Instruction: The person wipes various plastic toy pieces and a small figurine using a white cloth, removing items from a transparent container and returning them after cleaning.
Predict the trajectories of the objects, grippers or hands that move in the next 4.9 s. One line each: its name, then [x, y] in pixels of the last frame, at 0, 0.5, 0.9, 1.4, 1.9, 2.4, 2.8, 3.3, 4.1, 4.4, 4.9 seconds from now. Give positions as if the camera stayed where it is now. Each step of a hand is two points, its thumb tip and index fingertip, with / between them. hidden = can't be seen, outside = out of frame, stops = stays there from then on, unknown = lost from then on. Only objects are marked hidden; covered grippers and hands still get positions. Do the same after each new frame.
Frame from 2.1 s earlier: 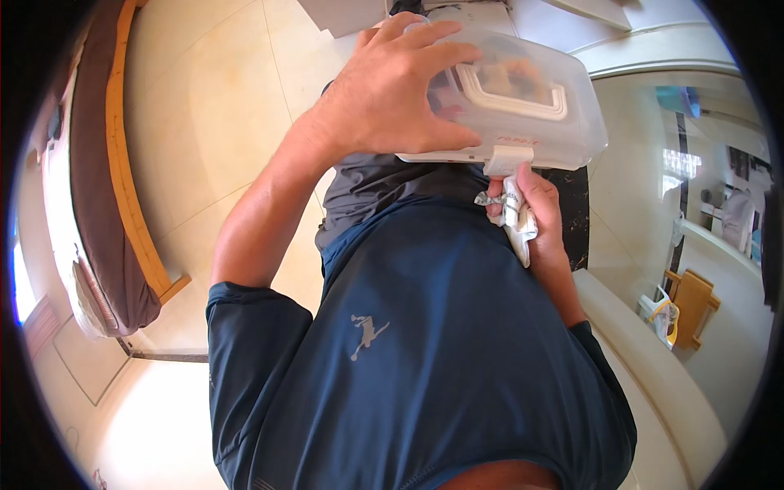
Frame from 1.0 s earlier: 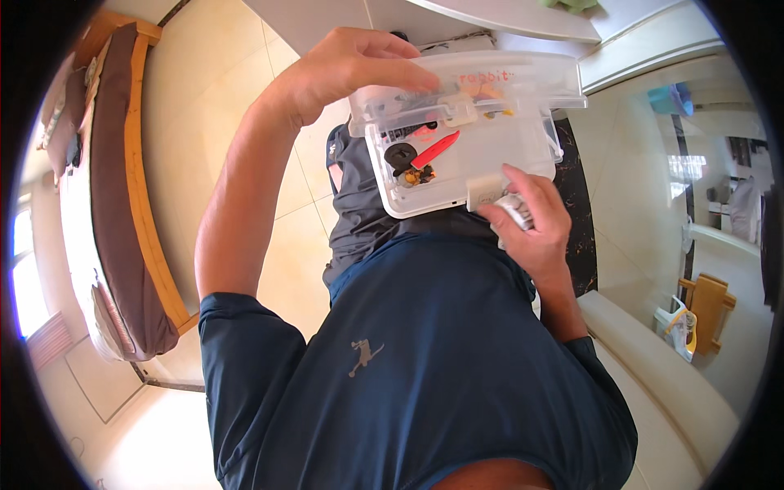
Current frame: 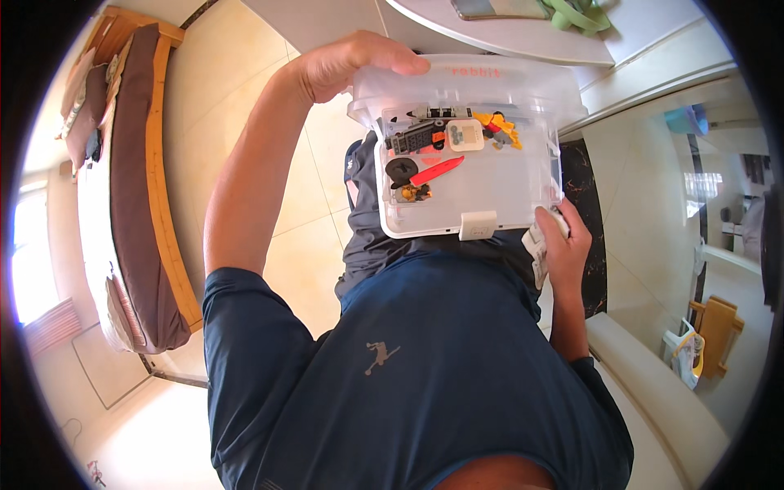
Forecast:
clear plastic storage box with hinged lid: [468, 147] [468, 155] [466, 151] [461, 157] [465, 142] [464, 142] [466, 148] [451, 157] [453, 162] [453, 166] [450, 187]
white cloth: [543, 239] [564, 230] [550, 215] [559, 209] [555, 210] [552, 204] [550, 205] [538, 223] [542, 193] [542, 199] [537, 209]
left hand: [418, 61]/[422, 71] [422, 78]/[424, 80] [431, 76]/[434, 77] [438, 105]/[433, 98] [429, 56]/[413, 63] [389, 29]/[402, 49] [416, 163]/[376, 65] [369, 74]/[368, 65] [350, 63]/[388, 73] [357, 71]/[394, 83] [342, 90]/[371, 96]
right hand: [539, 211]/[547, 196] [554, 207]/[572, 180] [538, 196]/[535, 180] [540, 189]/[543, 180] [538, 188]/[540, 177] [534, 186]/[539, 172] [532, 186]/[538, 173] [523, 203]/[526, 193] [524, 171]/[529, 159] [523, 178]/[530, 161] [522, 187]/[527, 171]

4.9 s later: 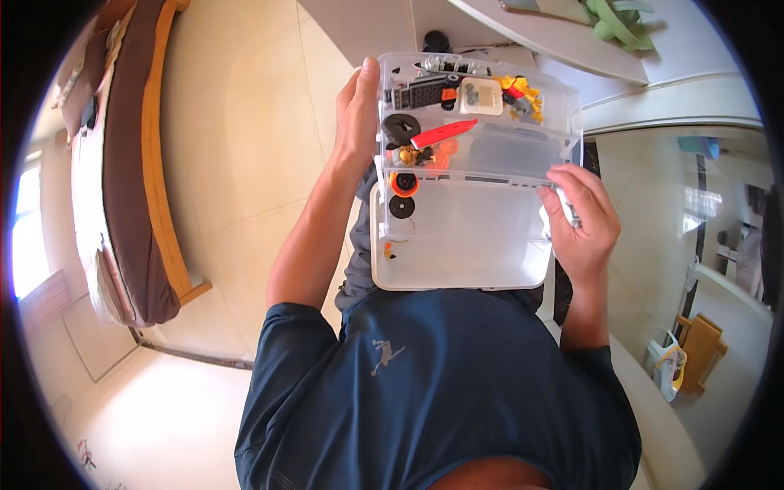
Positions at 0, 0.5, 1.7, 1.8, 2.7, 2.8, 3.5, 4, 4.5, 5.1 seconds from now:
clear plastic storage box with hinged lid: [472, 174] [474, 190] [474, 186] [476, 193] [482, 196] [487, 203] [481, 189] stops
white cloth: [561, 211] [561, 220] [551, 213] [556, 215] [559, 220] [573, 233] [565, 231] [528, 229] [553, 218] [507, 223]
gray and black toy brick vehicle: [424, 93] [424, 93] [424, 93] [424, 93] [441, 134] [476, 175] [531, 190] [511, 174] [511, 178] [500, 163]
left hand: [368, 58]/[396, 69] [366, 78]/[388, 82] [370, 93]/[387, 89] [349, 92]/[358, 80] [418, 168]/[424, 150] [447, 202]/[459, 191] [526, 234]/[524, 178] [494, 190]/[508, 158] [490, 190]/[519, 172] [489, 179]/[516, 162]
right hand: [548, 185]/[557, 171] [550, 190]/[558, 179] [542, 186]/[555, 167] [543, 187]/[557, 166] [551, 191]/[568, 171] [569, 199]/[591, 181] [561, 216]/[565, 168] [523, 219]/[540, 197] [556, 203]/[574, 194] [518, 235]/[514, 225]

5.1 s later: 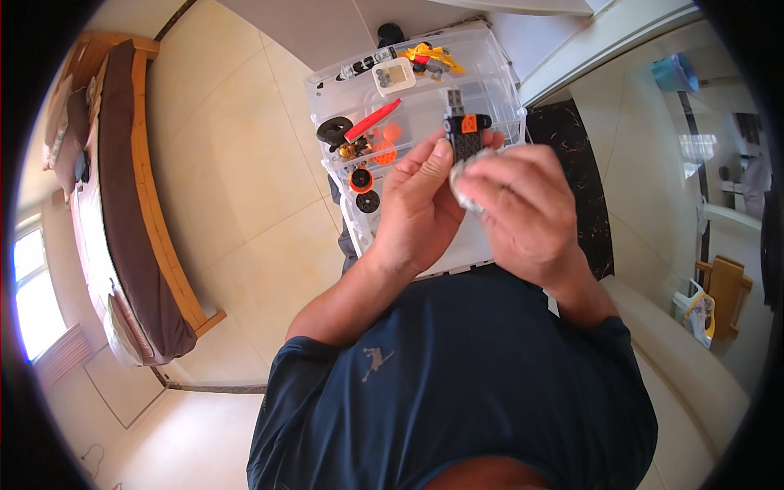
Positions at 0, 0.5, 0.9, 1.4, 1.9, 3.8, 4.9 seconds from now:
white cloth: [468, 179] [476, 170] [469, 167] [496, 184] [517, 180] [509, 218] [520, 212]
gray and black toy brick vehicle: [464, 132] [459, 132] [458, 132] [465, 138] [472, 141] [473, 153] [479, 152]
left hand: [441, 142]/[467, 120] [440, 140]/[468, 117] [441, 141]/[466, 116] [450, 143]/[463, 115] [466, 149]/[455, 114] [474, 168]/[459, 122] [486, 175]/[469, 122]
right hand: [486, 190]/[473, 176] [484, 185]/[472, 164] [490, 187]/[473, 168] [513, 175]/[503, 153] [530, 174]/[523, 143] [512, 187]/[504, 167] [522, 182]/[517, 162]

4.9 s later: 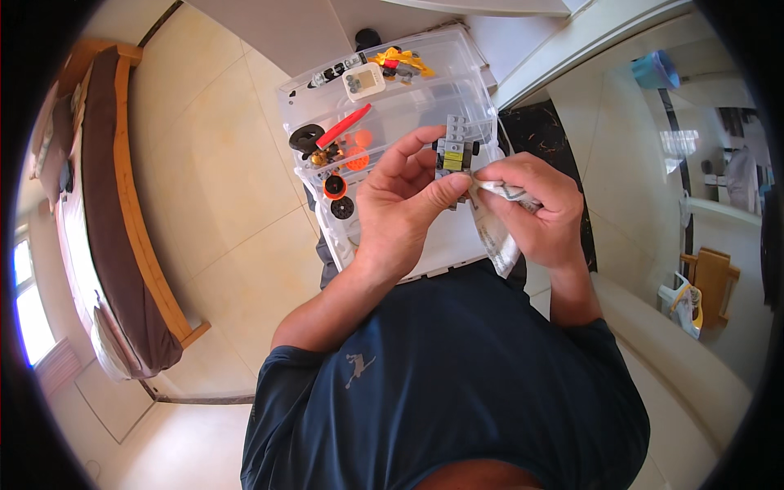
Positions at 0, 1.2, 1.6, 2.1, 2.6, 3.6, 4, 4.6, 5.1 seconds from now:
white cloth: [497, 214] [503, 208] [504, 204] [502, 216] [495, 194] [507, 195] [513, 186] [517, 178] [514, 195]
gray and black toy brick vehicle: [456, 156] [462, 160] [461, 158] [457, 159] [465, 161] [468, 168] [470, 175] [474, 180] [474, 181]
left hand: [462, 178]/[444, 125] [466, 180]/[451, 132] [460, 174]/[440, 126] [460, 179]/[444, 132] [469, 183]/[445, 128] [471, 188]/[449, 135] [473, 197]/[453, 140] [478, 202]/[462, 146] [477, 202]/[463, 149]
right hand: [499, 184]/[493, 164] [499, 176]/[497, 155] [495, 181]/[494, 157] [496, 186]/[491, 166] [500, 181]/[492, 159] [515, 183]/[500, 167] [523, 173]/[508, 155] [533, 166]/[515, 144] [523, 178]/[507, 159]

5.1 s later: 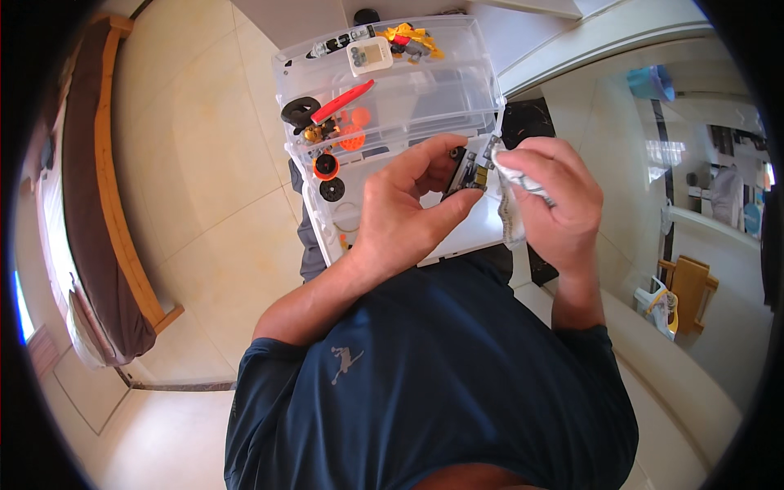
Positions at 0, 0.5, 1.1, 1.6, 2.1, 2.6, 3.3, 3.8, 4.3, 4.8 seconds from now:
white cloth: [512, 187] [512, 194] [509, 189] [499, 186] [495, 214] [510, 221] [507, 203] [524, 193] [491, 203] [513, 176]
gray and black toy brick vehicle: [470, 170] [462, 168] [455, 157] [445, 166] [439, 150] [444, 155] [455, 171] [443, 170] [442, 169] [450, 171]
left hand: [472, 191]/[462, 136] [464, 187]/[460, 131] [452, 178]/[442, 135] [446, 178]/[445, 147] [439, 171]/[426, 118] [418, 152]/[424, 108] [434, 160]/[443, 120] [410, 147]/[438, 119] [413, 147]/[437, 122] [419, 145]/[445, 127]
right hand: [521, 172]/[510, 150] [516, 174]/[508, 153] [515, 173]/[511, 148] [506, 173]/[494, 151] [488, 190]/[483, 172] [511, 188]/[516, 163] [500, 169]/[500, 149] [523, 157]/[520, 133] [487, 186]/[487, 157] [502, 169]/[507, 159]

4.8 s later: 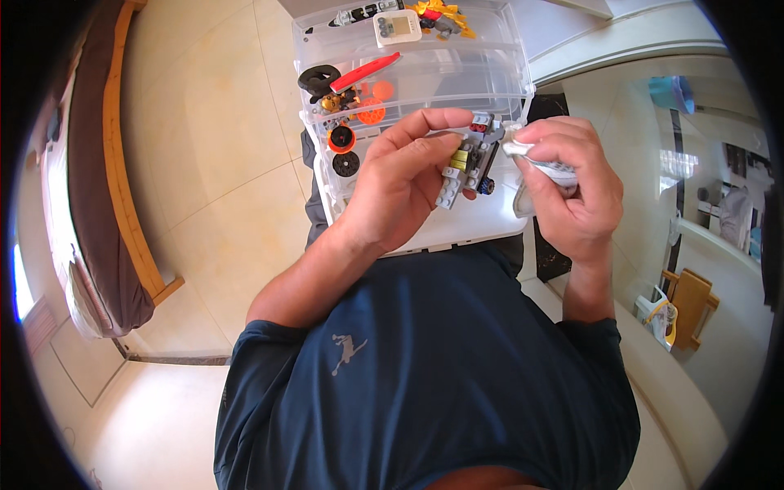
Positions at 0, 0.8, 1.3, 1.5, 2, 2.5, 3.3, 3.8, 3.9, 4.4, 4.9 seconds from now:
white cloth: [537, 169] [523, 174] [515, 191] [538, 169] [519, 195] [524, 178] [517, 192] [523, 196] [531, 190] [526, 199] [531, 192]
gray and black toy brick vehicle: [472, 158] [469, 157] [470, 158] [473, 158] [470, 158] [471, 160] [477, 157] [485, 157] [489, 159] stops
left hand: [442, 128]/[470, 112] [440, 132]/[464, 112] [448, 135]/[466, 117] [447, 133]/[468, 115] [447, 135]/[467, 114] [445, 137]/[466, 116] [453, 138]/[474, 120] [468, 146]/[473, 111] [475, 154]/[478, 117] [484, 166]/[486, 130] [484, 176]/[481, 124]
right hand: [526, 161]/[534, 152] [517, 169]/[532, 165] [516, 185]/[523, 181] [523, 161]/[533, 157] [517, 171]/[535, 169] [517, 164]/[538, 160] [514, 176]/[537, 171] [524, 173]/[549, 169] [529, 173]/[553, 169] [525, 182]/[551, 178] [528, 169]/[551, 164]

